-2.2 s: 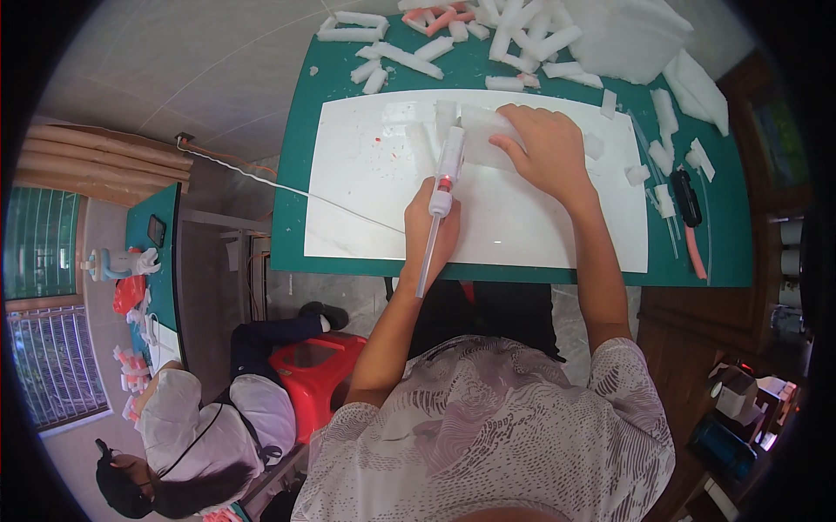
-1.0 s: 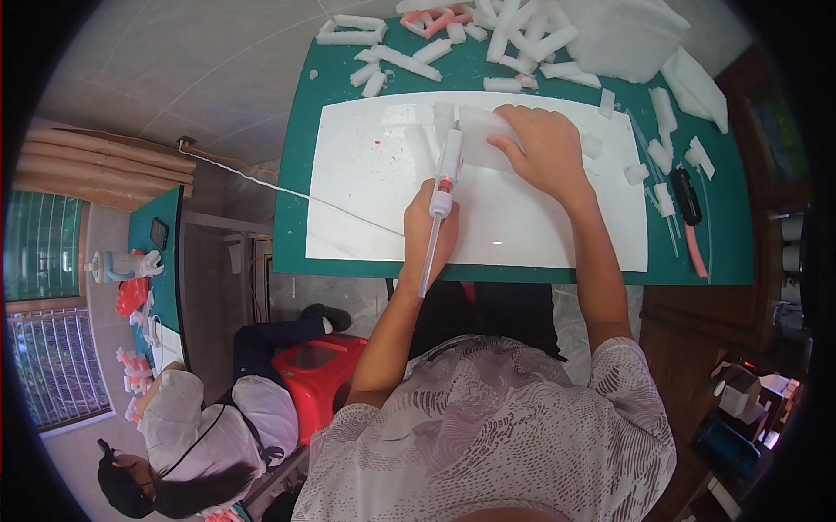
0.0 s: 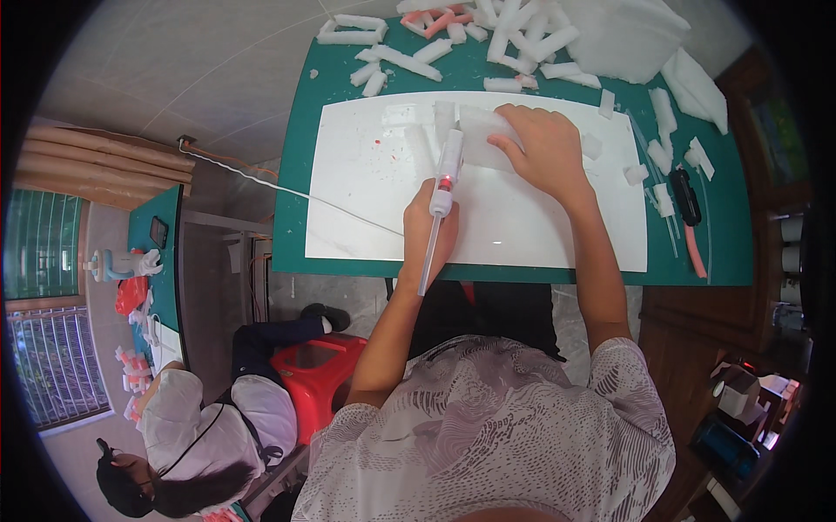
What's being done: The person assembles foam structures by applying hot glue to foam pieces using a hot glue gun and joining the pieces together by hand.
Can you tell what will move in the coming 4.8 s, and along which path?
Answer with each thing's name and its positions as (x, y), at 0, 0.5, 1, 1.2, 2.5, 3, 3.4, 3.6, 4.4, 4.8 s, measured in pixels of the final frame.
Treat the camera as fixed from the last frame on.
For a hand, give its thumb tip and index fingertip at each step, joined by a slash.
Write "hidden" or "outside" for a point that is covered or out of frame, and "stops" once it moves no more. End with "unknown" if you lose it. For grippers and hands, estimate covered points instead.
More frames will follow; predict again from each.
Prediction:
left hand: (446, 200)/(445, 188) (446, 200)/(445, 190) (446, 203)/(445, 189) (446, 201)/(446, 187) (445, 202)/(445, 186) (445, 204)/(443, 191) (427, 210)/(430, 183) (421, 210)/(427, 186) (415, 202)/(422, 187) (417, 201)/(422, 188)

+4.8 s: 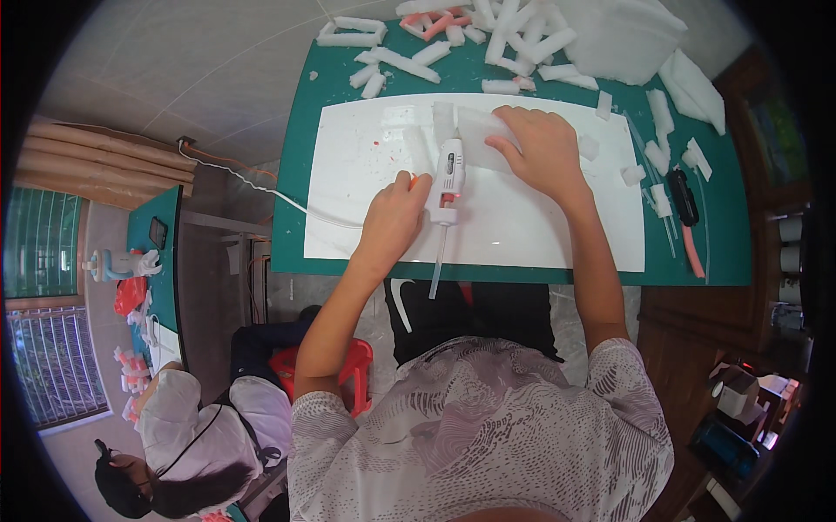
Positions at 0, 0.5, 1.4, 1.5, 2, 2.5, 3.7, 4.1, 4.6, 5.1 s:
left hand: (415, 202)/(420, 189) (423, 212)/(426, 188) (418, 210)/(425, 183) (420, 210)/(426, 181) (422, 211)/(427, 183) (424, 207)/(431, 182) (431, 200)/(435, 185) stops
right hand: (492, 139)/(500, 118) (491, 138)/(501, 117) (491, 136)/(499, 117) (492, 138)/(501, 117) (491, 137)/(500, 117) (496, 135)/(505, 111) (500, 131)/(512, 105) stops

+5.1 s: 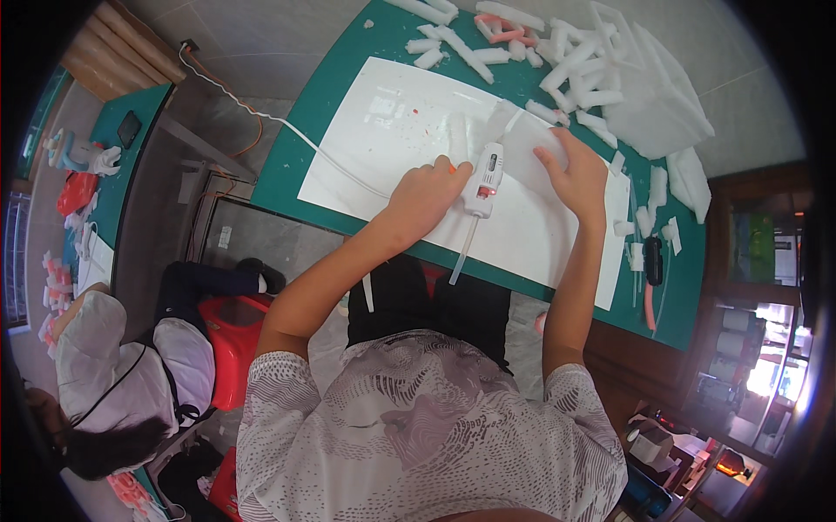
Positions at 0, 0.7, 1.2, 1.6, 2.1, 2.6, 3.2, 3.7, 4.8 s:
left hand: (449, 186)/(455, 175) (452, 188)/(455, 177) (443, 189)/(457, 173) (450, 188)/(454, 176) (449, 188)/(455, 175) (443, 190)/(457, 172) (440, 191)/(455, 173) (436, 182)/(452, 166) (433, 177)/(447, 164)

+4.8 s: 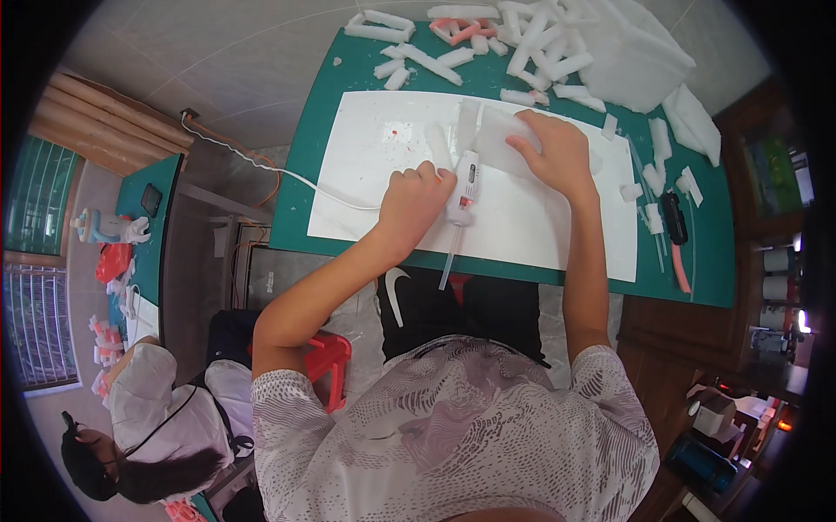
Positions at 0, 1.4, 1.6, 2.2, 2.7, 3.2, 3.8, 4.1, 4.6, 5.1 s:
square white foam sheet: (511, 144) (511, 144) (511, 144) (511, 144) (511, 144) (511, 144) (511, 144) (511, 144) (513, 145) (536, 141)
narrow white foam strip: (468, 127) (468, 127) (468, 127) (468, 127) (468, 127) (468, 127) (468, 127) (468, 127) (468, 127) (489, 114)

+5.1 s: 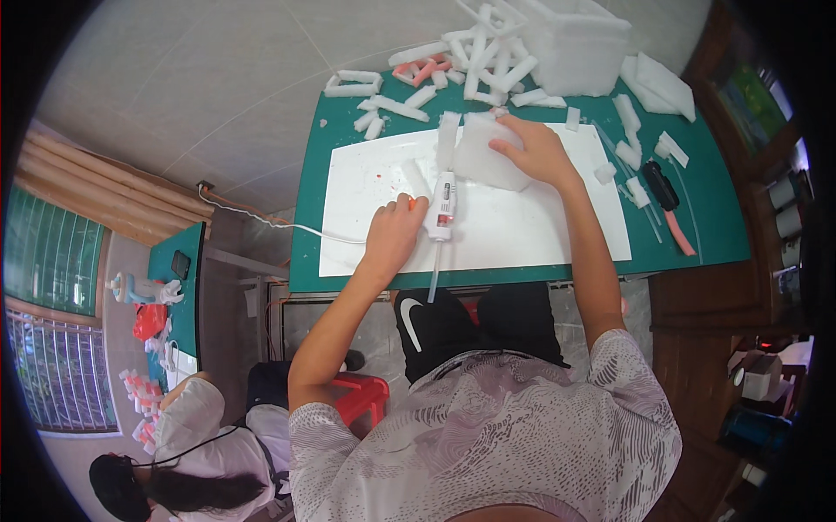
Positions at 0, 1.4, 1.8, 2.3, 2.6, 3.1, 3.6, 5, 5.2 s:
white hot glue gun: (441, 206) (463, 250) (464, 249) (464, 248) (463, 249) (457, 247) (455, 238) (369, 219) (361, 211)
square white foam sheet: (494, 153) (525, 209) (521, 210) (521, 209) (523, 207) (524, 206) (524, 210) stops
narrow white foam strip: (447, 141) (482, 182) stops
left hand: (411, 219)/(416, 210) (432, 266)/(444, 245) (431, 264)/(443, 246) (428, 265)/(444, 245) (428, 266)/(445, 244) (424, 263)/(439, 242) (426, 256)/(441, 234) (368, 237)/(362, 224) (355, 231)/(351, 213)
right hand: (492, 144)/(499, 122) (509, 197)/(497, 181) (515, 192)/(482, 185) (499, 182)/(477, 176) (489, 180)/(478, 174) (493, 172)/(484, 164) (493, 174)/(482, 166) (486, 172)/(484, 165) (487, 190)/(483, 172)

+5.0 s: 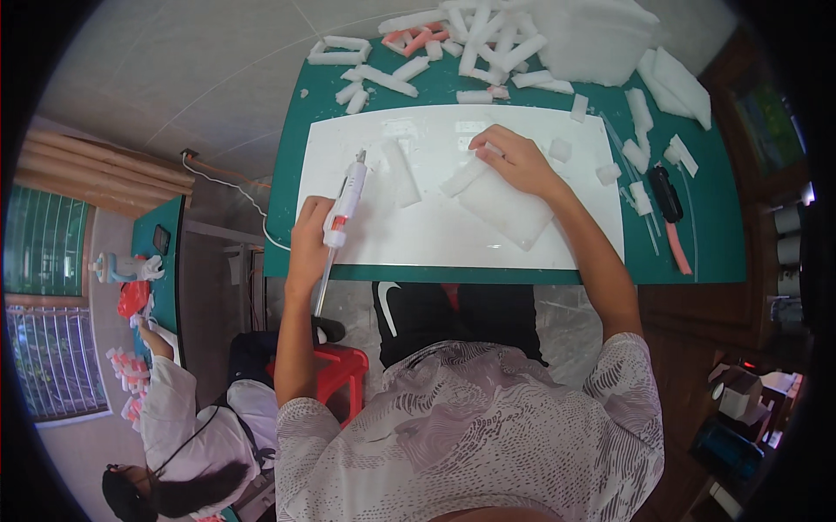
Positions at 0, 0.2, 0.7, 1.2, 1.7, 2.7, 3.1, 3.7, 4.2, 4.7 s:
white hot glue gun: (345, 202) (339, 191) (351, 174) (347, 184) stops
square white foam sheet: (509, 205) (509, 205) (509, 205) (514, 207) (545, 192) (588, 155) stops
narrow white foam strip: (468, 174) (467, 175) (470, 173) (496, 152) (519, 133) stops
thick white foam strip: (400, 174) (400, 174) (400, 174) (430, 144) (400, 153) (439, 188) (425, 194) (422, 185) (439, 188) (452, 189)
short white foam block: (635, 155) (635, 155) (635, 155) (635, 155) (635, 155) (635, 155) (635, 155) (631, 157) (627, 167) (510, 175)
left hand: (343, 222)/(338, 207) (331, 212)/(328, 193) (361, 197)/(363, 176) (429, 159)/(416, 133) (406, 166)/(380, 134) (438, 201)/(436, 171) (424, 209)/(415, 181) (424, 200)/(412, 176) (439, 204)/(427, 171) (442, 215)/(431, 178)
right hand: (476, 158)/(475, 148) (476, 177)/(474, 157) (476, 162)/(471, 141) (468, 198)/(458, 128) (517, 167)/(526, 136) (640, 153)/(637, 129) (644, 91)/(639, 70) (620, 133)/(615, 117) (628, 179)/(615, 155) (514, 185)/(507, 162)

